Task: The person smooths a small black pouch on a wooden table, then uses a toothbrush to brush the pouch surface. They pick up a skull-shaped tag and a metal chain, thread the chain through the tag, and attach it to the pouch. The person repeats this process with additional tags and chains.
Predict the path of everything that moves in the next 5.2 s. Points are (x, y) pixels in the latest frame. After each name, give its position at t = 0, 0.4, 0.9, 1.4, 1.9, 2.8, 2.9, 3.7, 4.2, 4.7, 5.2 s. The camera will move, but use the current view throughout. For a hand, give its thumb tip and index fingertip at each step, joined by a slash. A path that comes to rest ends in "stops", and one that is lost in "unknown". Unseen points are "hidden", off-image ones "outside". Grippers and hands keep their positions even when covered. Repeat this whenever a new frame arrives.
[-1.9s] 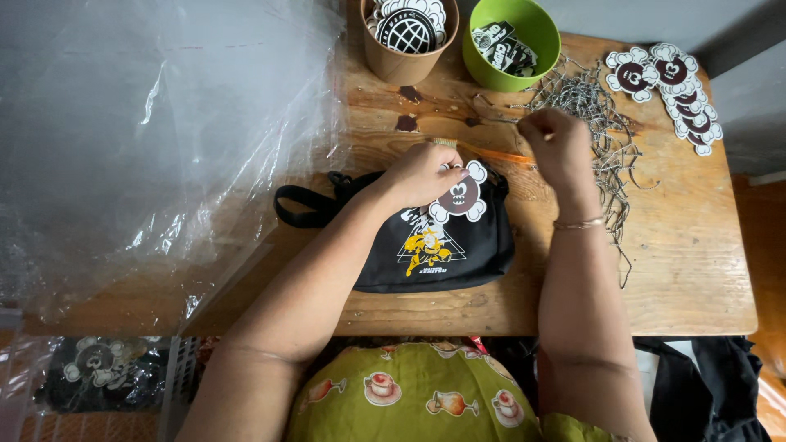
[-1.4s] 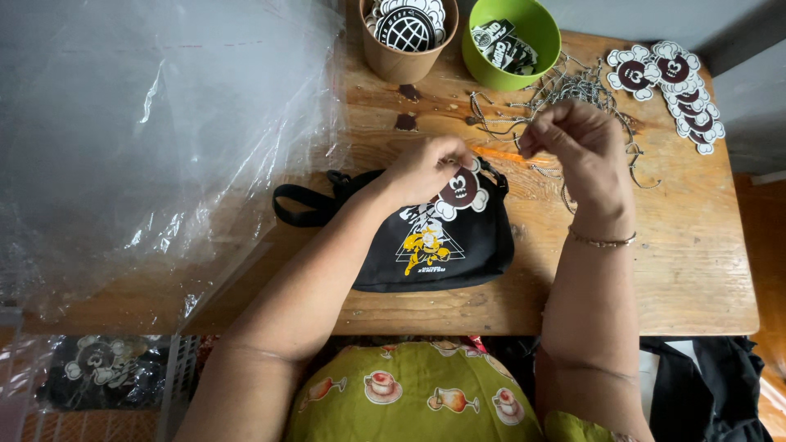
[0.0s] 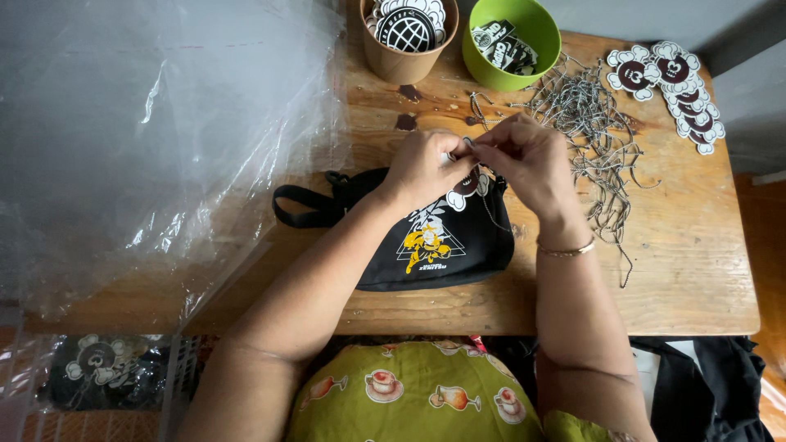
skull-shaped tag: (464, 182) (465, 169) (459, 159) (463, 164) (463, 161) (465, 160) (465, 161) (463, 174) stops
thin metal chain: (486, 203) (500, 181) (499, 190) (481, 195) (480, 195) (481, 193) (481, 194) (484, 196) (485, 194) (483, 194) (453, 136)
left hand: (478, 160)/(474, 160) (468, 159)/(468, 111) (465, 146)/(470, 125) (471, 148)/(479, 140) (465, 145)/(467, 135) (468, 148)/(474, 142) (471, 148)/(477, 140) (471, 140)/(474, 146) (471, 147)/(474, 147) (461, 145)/(468, 151) (436, 106)/(444, 116)
right hand: (473, 153)/(477, 143) (522, 132)/(522, 131) (490, 146)/(489, 141) (475, 144)/(479, 142) (481, 143)/(482, 149) (485, 139)/(483, 143) (484, 139)/(483, 142) (471, 148)/(473, 141) (470, 151)/(472, 145) (469, 151)/(470, 144) (462, 157)/(461, 147)

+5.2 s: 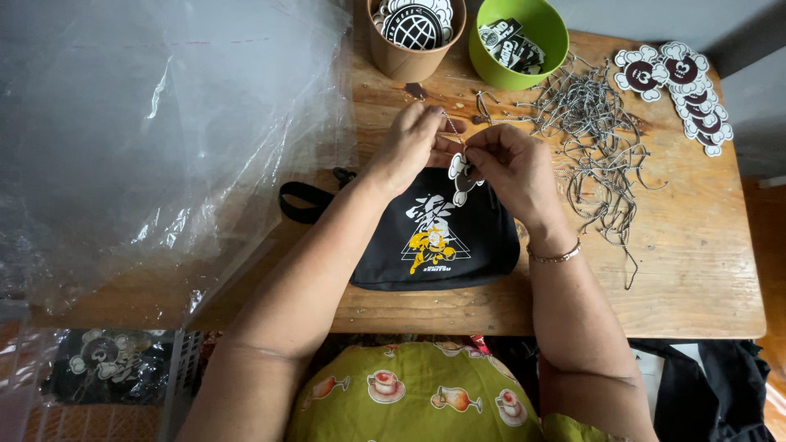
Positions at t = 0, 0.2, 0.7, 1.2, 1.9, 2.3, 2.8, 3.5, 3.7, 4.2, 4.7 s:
skull-shaped tag: (465, 177) (464, 175) (461, 167) (471, 209) (470, 200) (470, 206) (468, 206) (483, 246) (487, 238) (492, 243) (476, 228)
thin metal chain: (458, 135) (459, 131) (453, 141) (480, 166) (465, 159) (460, 155) (463, 165) (478, 209) (487, 205) (488, 210) hidden
left hand: (441, 105)/(449, 115) (474, 134)/(464, 118) (454, 140)/(452, 110) (472, 171)/(479, 142) (464, 148)/(481, 138) (464, 150)/(474, 138) (470, 139)/(464, 132) (472, 181)/(475, 160) (470, 192)/(472, 173) (469, 172)/(470, 171) (445, 159)/(446, 160)
right hand: (466, 156)/(466, 145) (467, 151)/(468, 141) (486, 165)/(477, 159) (492, 152)/(490, 159) (471, 146)/(466, 151) (463, 160)/(466, 150) (465, 164)/(467, 160) (485, 213)/(485, 210) (491, 208)/(492, 202) (488, 212)/(489, 203) (468, 199)/(470, 187)

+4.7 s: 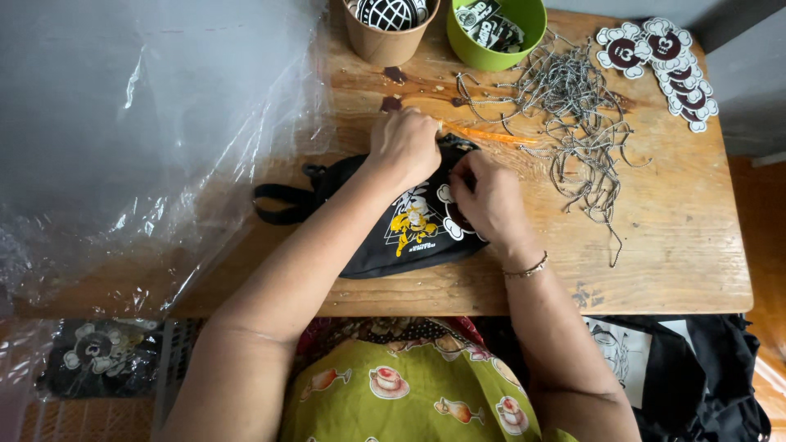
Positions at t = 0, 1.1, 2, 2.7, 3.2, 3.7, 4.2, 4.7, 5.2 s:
left hand: (427, 143)/(428, 145) (457, 156)/(448, 154) (456, 151)/(465, 148) (456, 157)/(466, 148) (455, 146)/(460, 139) stops
right hand: (450, 182)/(452, 171) (450, 181)/(457, 173) (448, 181)/(453, 175) (449, 182)/(456, 176) (450, 184)/(454, 177) (468, 156)/(465, 147) (469, 157)/(472, 151) (466, 155)/(468, 149) (466, 155)/(466, 148)

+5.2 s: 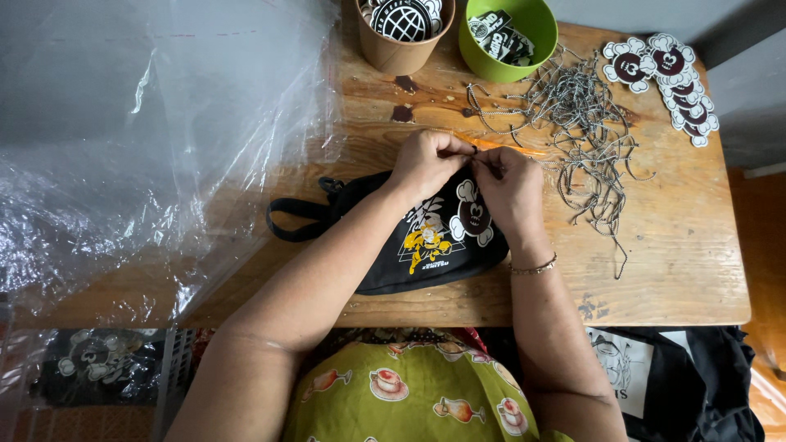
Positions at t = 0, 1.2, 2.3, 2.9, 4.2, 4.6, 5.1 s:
skull-shaped tag: (473, 215) (474, 215) (473, 215) (473, 212) (466, 204) stops
left hand: (468, 158)/(476, 149) (467, 158)/(472, 148) (463, 162)/(473, 149) (464, 157)/(474, 145) (469, 151)/(479, 135) (466, 145)/(477, 131) (471, 151)/(481, 144)
right hand: (476, 165)/(477, 159) (472, 165)/(471, 159) (475, 167)/(473, 157) (474, 163)/(474, 156) (505, 177)/(480, 156) (494, 178)/(498, 150) (480, 164)/(490, 155)

